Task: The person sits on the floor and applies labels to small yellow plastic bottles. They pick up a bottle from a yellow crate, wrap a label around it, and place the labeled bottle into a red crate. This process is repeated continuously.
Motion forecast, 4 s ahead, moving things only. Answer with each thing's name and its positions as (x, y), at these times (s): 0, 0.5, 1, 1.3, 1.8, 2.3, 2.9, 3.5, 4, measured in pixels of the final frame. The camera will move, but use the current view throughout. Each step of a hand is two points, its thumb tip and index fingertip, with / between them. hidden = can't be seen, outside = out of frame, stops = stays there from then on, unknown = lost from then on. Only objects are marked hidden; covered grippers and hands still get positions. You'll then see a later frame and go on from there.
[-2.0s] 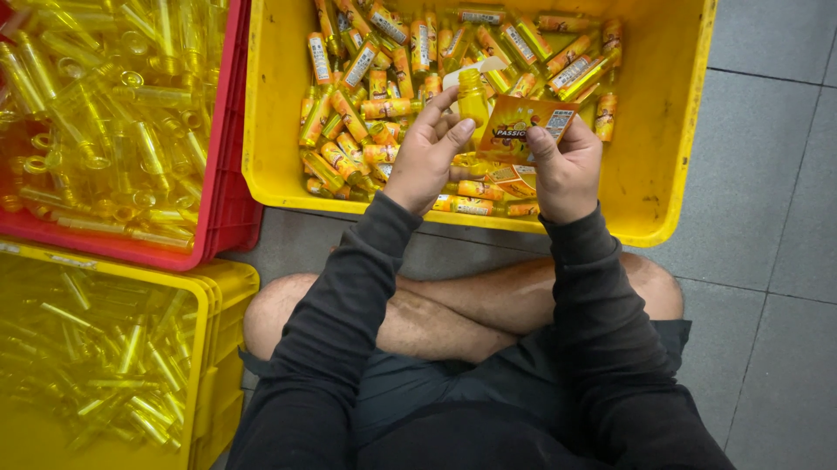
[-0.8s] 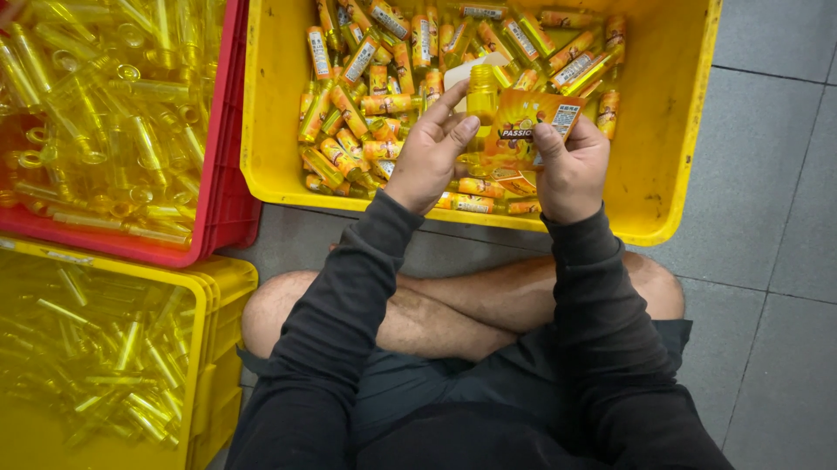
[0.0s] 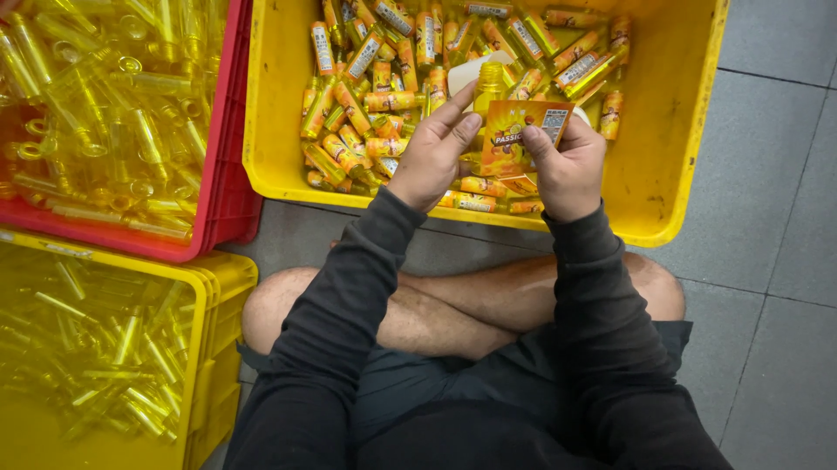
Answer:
small yellow plastic bottle: (488, 104) (489, 108) (490, 108) (492, 111) (498, 115) (500, 119) (502, 126) (496, 134) (509, 129)
left hand: (476, 122)/(482, 84) (475, 123)/(487, 88) (475, 125)/(490, 88) (476, 124)/(492, 90) (477, 127)/(497, 93) (514, 175)/(505, 98) (491, 134)/(506, 105) (501, 142)/(520, 117) (508, 155)/(511, 122)

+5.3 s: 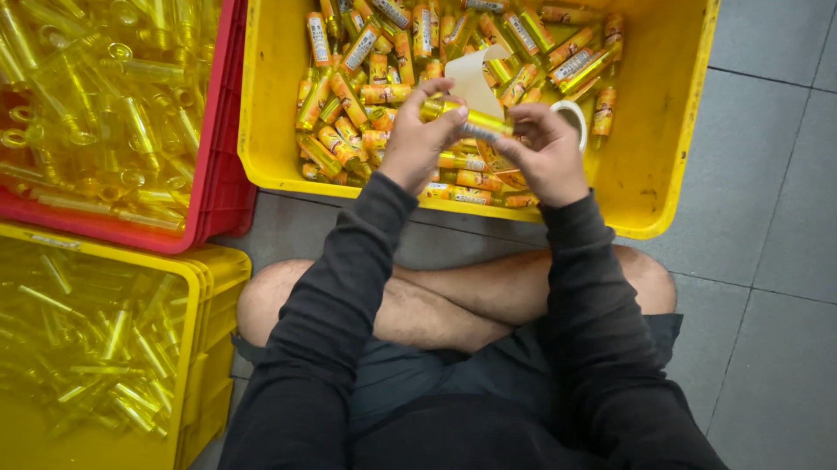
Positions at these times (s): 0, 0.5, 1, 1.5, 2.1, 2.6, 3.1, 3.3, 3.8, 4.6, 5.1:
small yellow plastic bottle: (467, 120) (438, 104) (432, 105) (432, 105) (432, 105) hidden hidden hidden hidden hidden hidden
strip of orange labels on white backing: (479, 89) (492, 124) (515, 112) (517, 126) (512, 140) (508, 135) (527, 125) stops
scrap of white backing paper: hidden hidden hidden hidden (481, 115) (644, 87) hidden hidden hidden hidden hidden
small yellow plastic bottle: hidden hidden hidden hidden hidden hidden hidden hidden (107, 174) (281, 99) (497, 104)
orange Passion label: hidden hidden hidden hidden (510, 181) (459, 130) (342, 130) (279, 147) (141, 141) (361, 111) (571, 126)
left hand: (460, 115)/(451, 85) (443, 134)/(427, 90) (506, 165)/(498, 131) (507, 157)/(514, 138) (499, 162)/(517, 150) (458, 135)/(444, 93) (344, 142)/(309, 89) (272, 172)/(219, 114) (113, 173)/(101, 168) (302, 148)/(268, 107) (481, 125)/(490, 114)
right hand: (500, 148)/(510, 117) (517, 156)/(519, 143) (553, 130)/(575, 118) (508, 143)/(531, 123) (531, 152)/(523, 152) (662, 121)/(654, 124) (402, 158)/(413, 95) (305, 150)/(298, 141) (146, 131)/(148, 133) (379, 115)/(374, 96) (587, 118)/(592, 105)

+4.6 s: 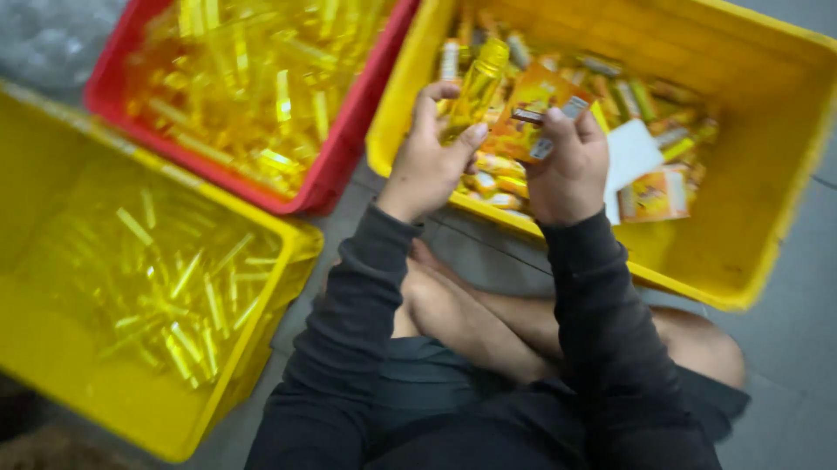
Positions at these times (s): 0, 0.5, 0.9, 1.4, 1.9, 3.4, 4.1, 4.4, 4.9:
small yellow plastic bottle: (475, 89) (650, 142) (622, 150) (618, 149) (609, 155) (611, 168) (616, 171) (620, 173) (634, 176)
orange Passion label: (536, 115) (704, 175) (656, 184) (655, 180) (652, 182) (638, 188) stops
left hand: (476, 135)/(458, 93) (619, 156)/(623, 150) (593, 152)/(598, 128) (602, 156)/(593, 131) (606, 164)/(593, 141) (593, 165)/(594, 148) (592, 169)/(603, 149) (594, 172)/(608, 152) (624, 218)/(631, 159)
right hand: (554, 121)/(552, 104) (724, 170)/(727, 160) (670, 177)/(670, 171) (671, 178)/(670, 170) (667, 176)/(666, 171) (646, 180)/(645, 180) (643, 182)/(641, 182) (641, 183)/(640, 183) (658, 179)/(640, 182)

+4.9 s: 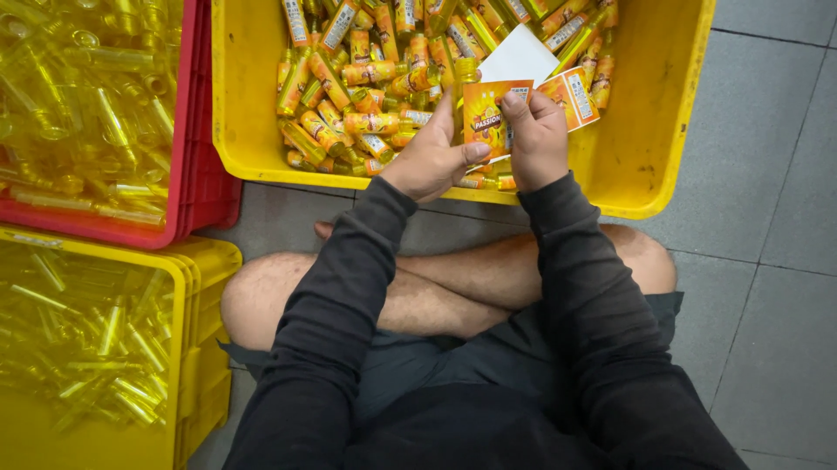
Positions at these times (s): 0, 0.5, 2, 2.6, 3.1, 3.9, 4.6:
strip of orange labels on white backing: (523, 86) (523, 86) (523, 86) (523, 86) (523, 86) (493, 99) (493, 112)
small yellow plastic bottle: (468, 107) (458, 117) (468, 123) (448, 109) (322, 33) (356, 54) (356, 54)
orange Passion label: (494, 117) (483, 125) (476, 129) (454, 114) hidden hidden hidden
left hand: (483, 153)/(481, 81) (437, 103)/(481, 89) (483, 126)/(481, 107) (446, 107)/(442, 86) (427, 115)/(389, 58) (468, 118)/(462, 101) (447, 142)/(471, 84)
right hand: (511, 98)/(498, 105) (498, 107)/(488, 115) (470, 126)/(484, 109) (474, 113)/(472, 98) (490, 117)/(507, 85) (484, 133)/(519, 92) (478, 133)/(470, 131)

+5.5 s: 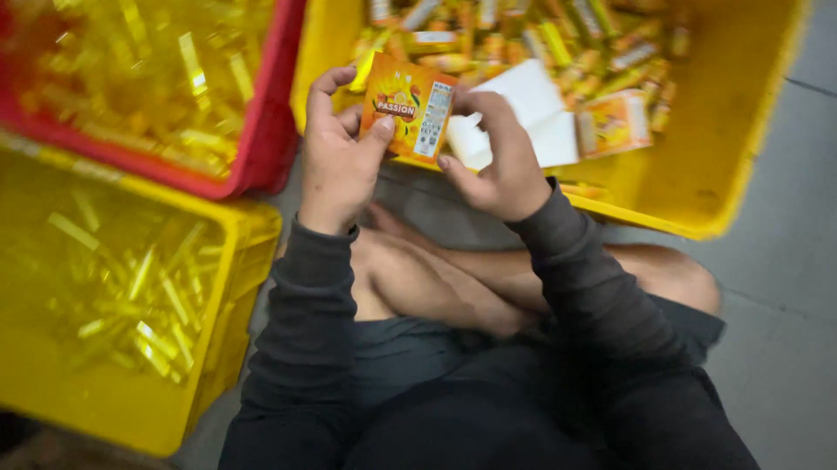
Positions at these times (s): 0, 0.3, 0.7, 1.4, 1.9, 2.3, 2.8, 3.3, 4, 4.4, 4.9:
small yellow plastic bottle: hidden hidden (222, 106) (368, 62) (522, 85) (534, 95) (536, 102) (530, 112) stops
orange Passion label: (408, 108) (283, 103) (249, 67) (533, 136) (588, 134) (575, 134) (568, 132) (568, 138) (564, 137) stops
left hand: (384, 130)/(352, 75) (262, 142)/(211, 96) (236, 116)/(219, 102) (370, 113)/(348, 48) (519, 123)/(524, 94) (535, 113)/(534, 84) (531, 109)/(534, 86) (519, 108)/(535, 90) (515, 106)/(527, 88) (515, 107)/(529, 88) (517, 109)/(535, 88)
right hand: (446, 161)/(461, 101) (298, 110)/(292, 112) (260, 68)/(261, 77) (547, 142)/(539, 138) (593, 133)/(588, 135) (577, 134)/(573, 131) (573, 128)/(569, 127) (580, 125)/(569, 143) (573, 128)/(567, 136) stops

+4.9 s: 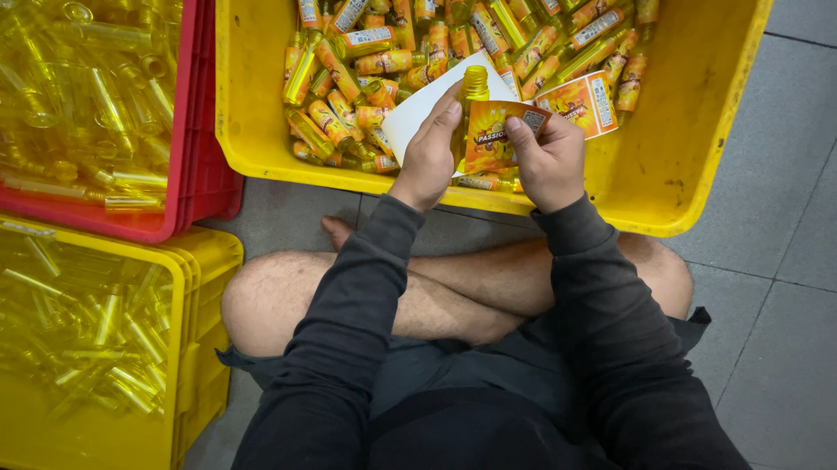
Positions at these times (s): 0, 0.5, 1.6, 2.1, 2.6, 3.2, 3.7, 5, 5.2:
small yellow plastic bottle: (472, 112) (474, 120) (487, 124) (488, 122) (481, 127) (473, 128) (481, 124) (497, 126) (497, 125)
left hand: (453, 109)/(474, 80) (449, 114)/(476, 84) (499, 169)/(478, 83) (500, 171)/(477, 85) (468, 116)/(478, 85) (469, 113)/(482, 84) (485, 132)/(483, 81) (496, 148)/(498, 117) (500, 143)/(496, 104)
right hand: (513, 124)/(509, 130) (505, 121)/(505, 145) (506, 115)/(506, 142) (512, 111)/(511, 136) (503, 118)/(503, 139) (498, 123)/(498, 129) (506, 118)/(505, 126) (517, 107)/(515, 132) (517, 106)/(515, 132)

